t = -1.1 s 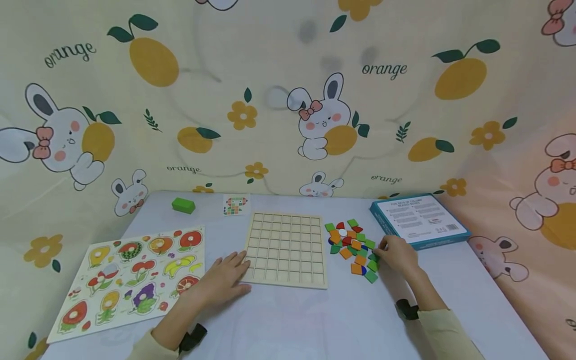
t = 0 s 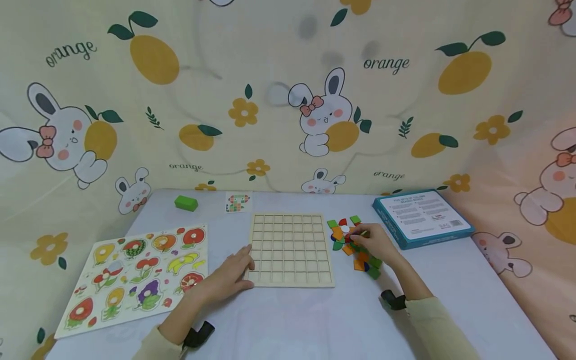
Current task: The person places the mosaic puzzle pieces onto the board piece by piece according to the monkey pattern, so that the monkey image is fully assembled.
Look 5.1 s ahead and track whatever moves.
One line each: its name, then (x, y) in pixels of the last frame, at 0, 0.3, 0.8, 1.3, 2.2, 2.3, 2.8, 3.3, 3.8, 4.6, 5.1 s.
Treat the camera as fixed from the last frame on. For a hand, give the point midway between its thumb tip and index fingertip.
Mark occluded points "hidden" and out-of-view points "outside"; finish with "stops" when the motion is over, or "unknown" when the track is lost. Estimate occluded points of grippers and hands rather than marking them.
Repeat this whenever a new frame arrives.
blue semicircle tile: (351, 237) (329, 239) (320, 240) (320, 239) (317, 235) stops
right hand: (356, 235) (334, 236) (324, 236) (324, 236) (321, 233) (322, 233) (323, 233) (340, 226) (375, 242) (378, 255) (374, 254)

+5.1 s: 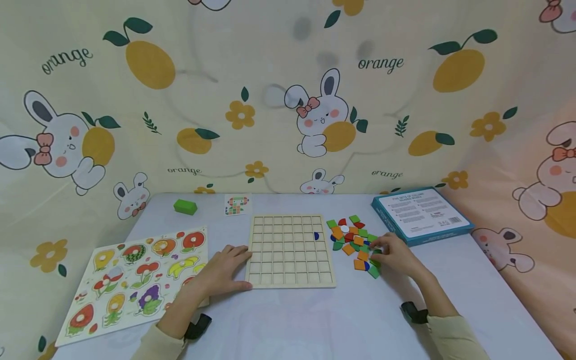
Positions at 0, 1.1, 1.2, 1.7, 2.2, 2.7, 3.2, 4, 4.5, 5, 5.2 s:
orange square tile: (363, 256) (361, 252) (357, 247) (315, 236) (309, 236) stops
right hand: (374, 253) (363, 254) (358, 250) (319, 232) (312, 234) (323, 226) (363, 222) (364, 225) stops

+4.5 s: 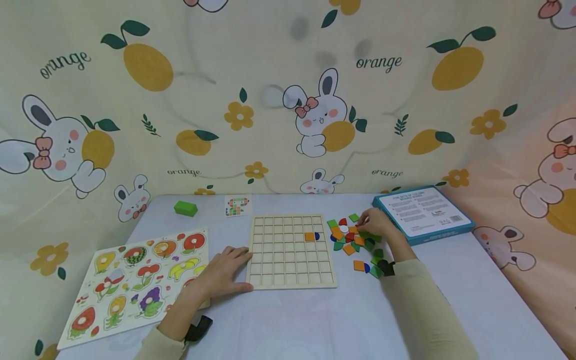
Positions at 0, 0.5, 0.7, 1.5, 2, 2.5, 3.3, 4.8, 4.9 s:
red quarter-circle tile: (360, 224) (359, 226) (349, 226) (306, 227) stops
right hand: (363, 227) (363, 229) (363, 227) (312, 224) (313, 225) (311, 226) (337, 214) (361, 230) (363, 231)

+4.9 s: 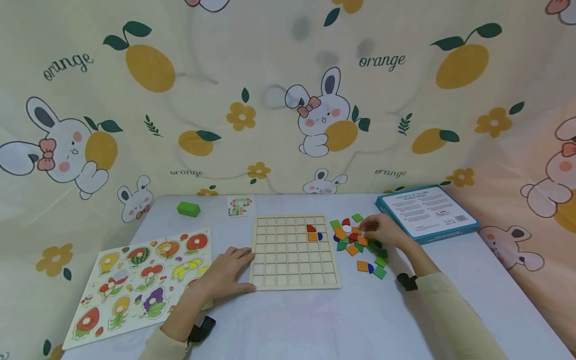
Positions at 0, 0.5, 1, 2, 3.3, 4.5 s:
red quarter-circle tile: (356, 231) (356, 231) (356, 231) (339, 234) (314, 245) (312, 245)
right hand: (366, 231) (368, 232) (363, 233) (343, 229) (317, 245) (349, 238)

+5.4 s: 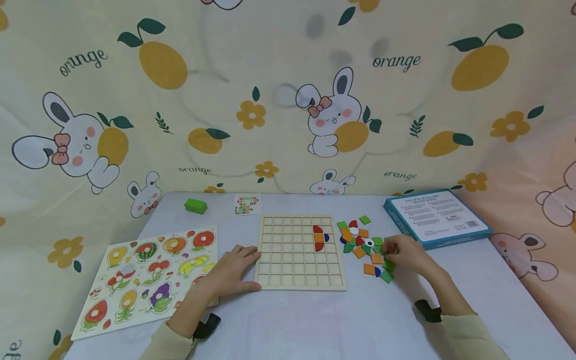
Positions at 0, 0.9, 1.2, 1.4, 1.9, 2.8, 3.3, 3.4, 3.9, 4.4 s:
green square tile: (386, 276) (385, 270) (381, 262) (371, 252) (334, 243) (309, 247) stops
right hand: (389, 255) (384, 275) (382, 266) (372, 255) (341, 244) (316, 246) (312, 259) (317, 255) (372, 240) (370, 241)

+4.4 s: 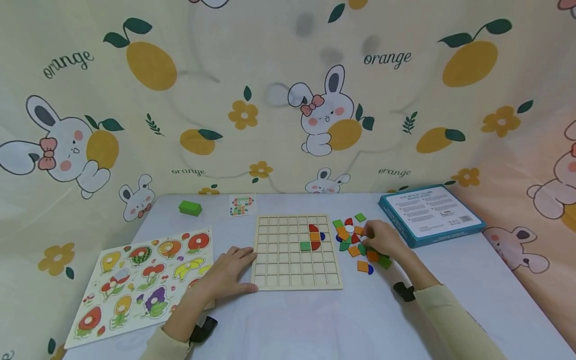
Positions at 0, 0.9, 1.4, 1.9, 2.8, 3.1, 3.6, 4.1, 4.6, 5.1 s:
white round eye tile: (364, 238) (311, 228) (305, 230) (304, 235) stops
light green tile: (385, 262) (385, 262) (385, 262) (385, 262) (385, 262) (385, 262) (385, 262) (384, 261) (376, 254) (317, 224)
right hand: (366, 239) (313, 227) (310, 229) (309, 234) (343, 217) (366, 216) (390, 240) (391, 262) (381, 253) (322, 222)

